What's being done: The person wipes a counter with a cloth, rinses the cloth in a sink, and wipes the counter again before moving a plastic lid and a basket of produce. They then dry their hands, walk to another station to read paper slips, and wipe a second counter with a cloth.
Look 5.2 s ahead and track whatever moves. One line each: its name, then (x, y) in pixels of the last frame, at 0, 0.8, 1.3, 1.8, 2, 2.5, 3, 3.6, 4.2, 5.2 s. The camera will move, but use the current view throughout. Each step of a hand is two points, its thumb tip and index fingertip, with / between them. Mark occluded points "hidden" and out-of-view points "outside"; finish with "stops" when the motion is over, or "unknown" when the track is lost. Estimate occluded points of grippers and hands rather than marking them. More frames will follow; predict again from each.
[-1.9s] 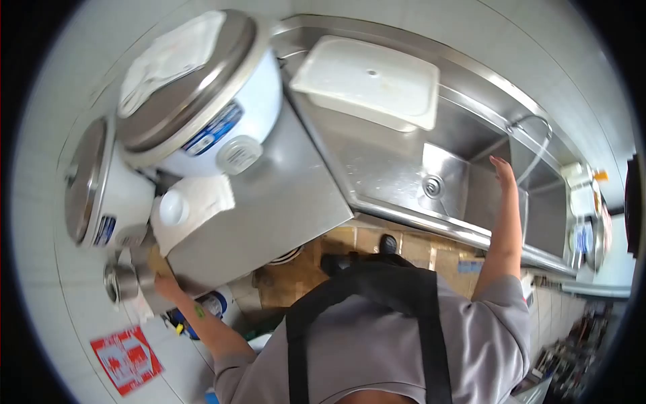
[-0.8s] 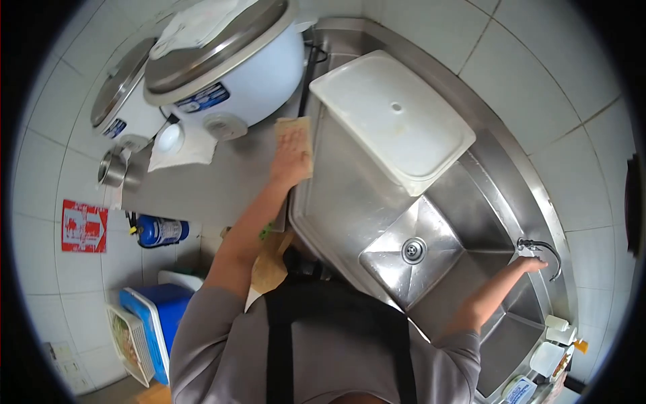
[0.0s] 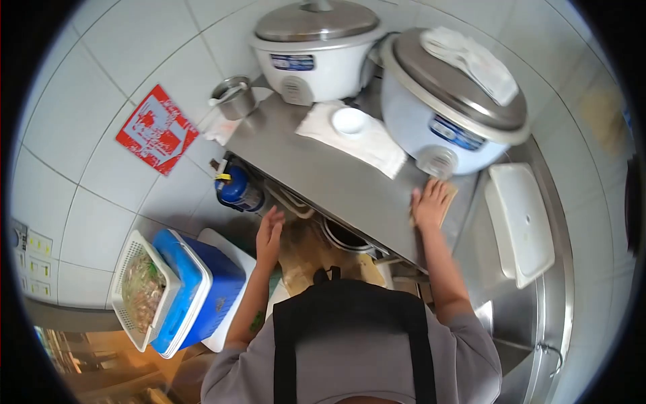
tan cleaning cloth: (436, 199) (250, 136) (440, 204) (461, 243) (453, 279) (442, 236) stops
white plastic container with lid: (521, 222) (521, 222) (521, 222) (521, 222) (521, 222) (521, 222) (536, 243) (542, 374) (522, 395) (517, 377)
left hand: (280, 225)/(276, 208) (241, 225)/(240, 216) (299, 196)/(304, 190) (368, 205)/(374, 202) (422, 216)/(426, 216) (475, 232)/(485, 225) (520, 241)/(502, 241) (501, 365)/(495, 374) (486, 384)/(479, 390) (481, 375)/(489, 359)
right hand: (416, 192)/(434, 180) (232, 147)/(236, 129) (424, 208)/(435, 191) (447, 246)/(468, 243) (457, 284)/(462, 281) (533, 273)/(535, 286) (546, 285)/(547, 293) (524, 390)/(533, 395) outside outside

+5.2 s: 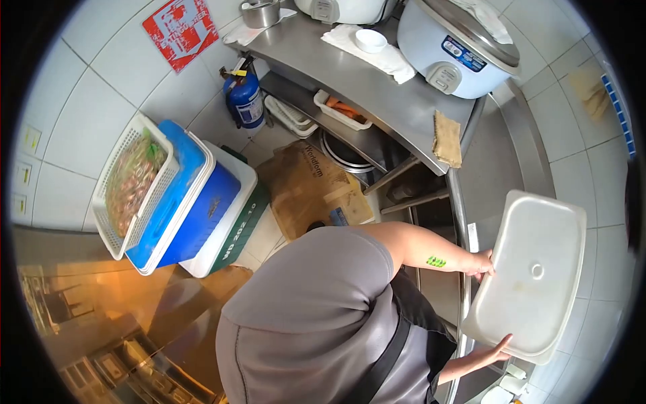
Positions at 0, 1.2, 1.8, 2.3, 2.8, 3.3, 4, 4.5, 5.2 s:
white plastic container with lid: (531, 275) (422, 117) (301, 85) (250, 85) (205, 83) (180, 128) (147, 255) (163, 243) (149, 191)
white basket of bagged produce: (134, 184) (134, 184) (131, 178) (139, 208) (133, 217) (109, 240) (118, 181) (145, 176) (125, 154)
blue cooler box: (192, 202) (192, 202) (192, 202) (192, 202) (192, 202) (192, 202) (192, 202) (208, 215) (172, 201)
left hand: (494, 275)/(497, 261) (129, 221)/(150, 218) (123, 224)/(127, 215) (129, 260)/(142, 253) (142, 252)/(143, 238) (120, 274)/(122, 258) (116, 188)/(123, 178) (135, 262)/(149, 235) (115, 239)/(134, 221)
right hand: (511, 336)/(513, 342) (470, 203)/(458, 187) (353, 121)/(349, 114) (287, 91)/(287, 90) (240, 65)/(239, 71) (207, 79)/(207, 89) (153, 107)/(156, 127) (206, 144)/(205, 148) (178, 129)/(181, 132)

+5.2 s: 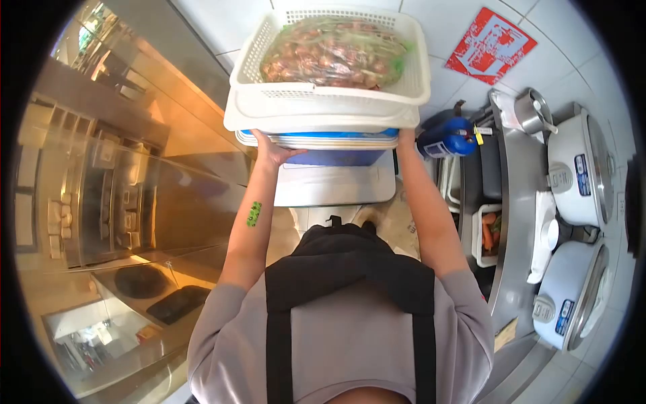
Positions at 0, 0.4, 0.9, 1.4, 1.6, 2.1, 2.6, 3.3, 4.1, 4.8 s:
tan cleaning cloth: (506, 334) (506, 334) (506, 341) (513, 350) (494, 365) (525, 346) (493, 386) (490, 391) (452, 382) (489, 381)
white plastic container with lid: (318, 113) (337, 130) (437, 133) stops
white basket of bagged produce: (333, 58) (368, 75) (492, 155) stops
blue cooler box: (325, 143) (342, 154) (415, 164) stops
left hand: (249, 123)/(283, 126) (268, 144)/(290, 143) (337, 194)/(326, 194) (490, 256)/(491, 249) (514, 276)/(516, 274) (519, 329)/(520, 330) (524, 348)/(524, 349) (524, 332)/(524, 332) (510, 345)/(509, 347) (508, 349)/(507, 350)
right hand: (405, 114)/(398, 114) (454, 196)/(460, 192) (508, 328)/(516, 328) (509, 347)/(511, 348) (486, 371)/(494, 366) (529, 338)/(533, 339) (500, 381)/(498, 388) (490, 386)/(495, 388) (443, 389)/(453, 383) (484, 378)/(492, 376)

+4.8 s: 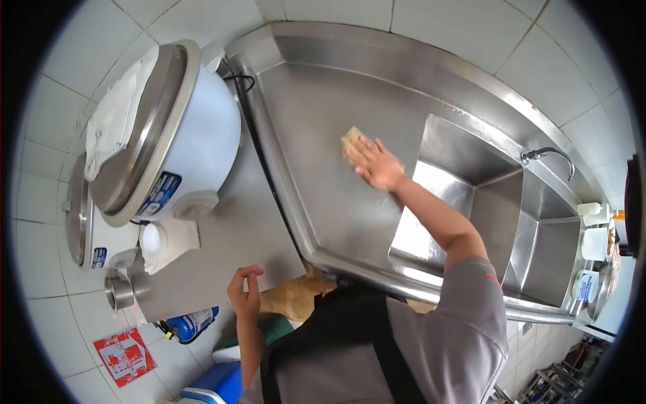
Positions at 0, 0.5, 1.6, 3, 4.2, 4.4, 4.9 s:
tan cleaning cloth: (361, 148) (487, 131) (309, 93) (481, 218) (497, 207) (505, 206) (515, 196)
chrome swivel faucet: (549, 153) (549, 153) (549, 153) (542, 144) (536, 147) stops
left hand: (251, 272)/(255, 268) (261, 259)/(267, 256) (237, 300)/(241, 296) (484, 216)/(473, 207) (507, 188)/(500, 189) (512, 182)/(506, 179) (513, 200)/(501, 188)
right hand: (358, 170)/(349, 152) (480, 133)/(485, 122) (315, 100)/(308, 91) (544, 175)/(543, 162) (533, 170)/(531, 168) (521, 181)/(518, 176) (534, 179)/(531, 177)

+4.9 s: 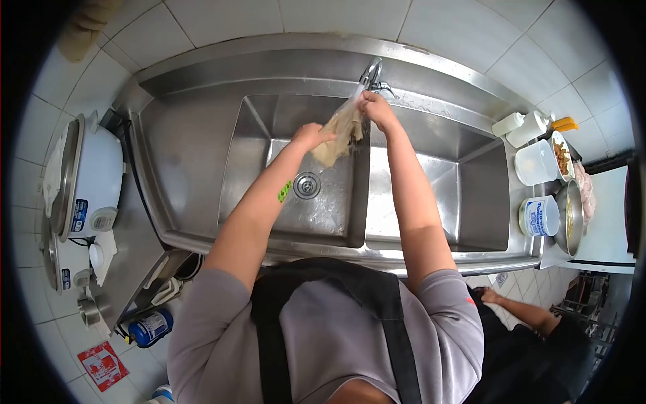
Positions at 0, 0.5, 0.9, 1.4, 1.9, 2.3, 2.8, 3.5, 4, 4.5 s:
tan cleaning cloth: (340, 133) (341, 139) (333, 117) (353, 122) (332, 119) (307, 137) (293, 153) (305, 166) (313, 166) (294, 184)
left hand: (337, 139)/(327, 132) (342, 124)/(342, 126) (316, 78)/(315, 79) (358, 136)/(357, 123) (336, 130)/(336, 112) (317, 144)/(323, 132) (315, 155)/(313, 158) (319, 162)/(329, 165) (315, 171)/(312, 174) (295, 192)/(287, 186)
right hand: (357, 105)/(352, 105) (345, 104)/(340, 108) (347, 119)/(347, 121) (347, 106)/(347, 105) (336, 100)/(329, 104) (292, 129)/(289, 120) (262, 132)/(272, 142) (271, 133)/(268, 142) (303, 140)/(302, 148) (402, 94)/(402, 95)

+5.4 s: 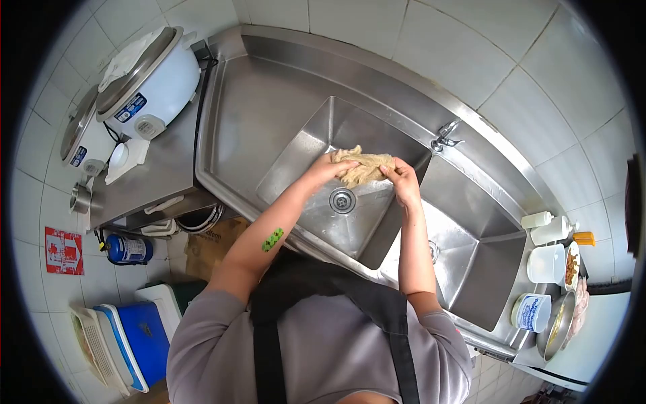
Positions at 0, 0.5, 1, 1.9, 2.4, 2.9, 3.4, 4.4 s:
tan cleaning cloth: (363, 167) (320, 160) (214, 149) (281, 104) (254, 196) (268, 151) (201, 174) (136, 164)
left hand: (356, 166)/(355, 156) (306, 158)/(312, 152) (202, 156)/(206, 148) (202, 135)/(207, 129) (241, 156)/(248, 149) (260, 170)/(256, 158) (177, 155)/(188, 146) (118, 160)/(125, 157)
right hand: (382, 166)/(377, 163) (319, 138)/(326, 127) (218, 171)/(219, 153) (277, 122)/(281, 105) (272, 212)/(257, 202) (273, 133)/(270, 134) (204, 152)/(206, 158) (138, 133)/(140, 135)

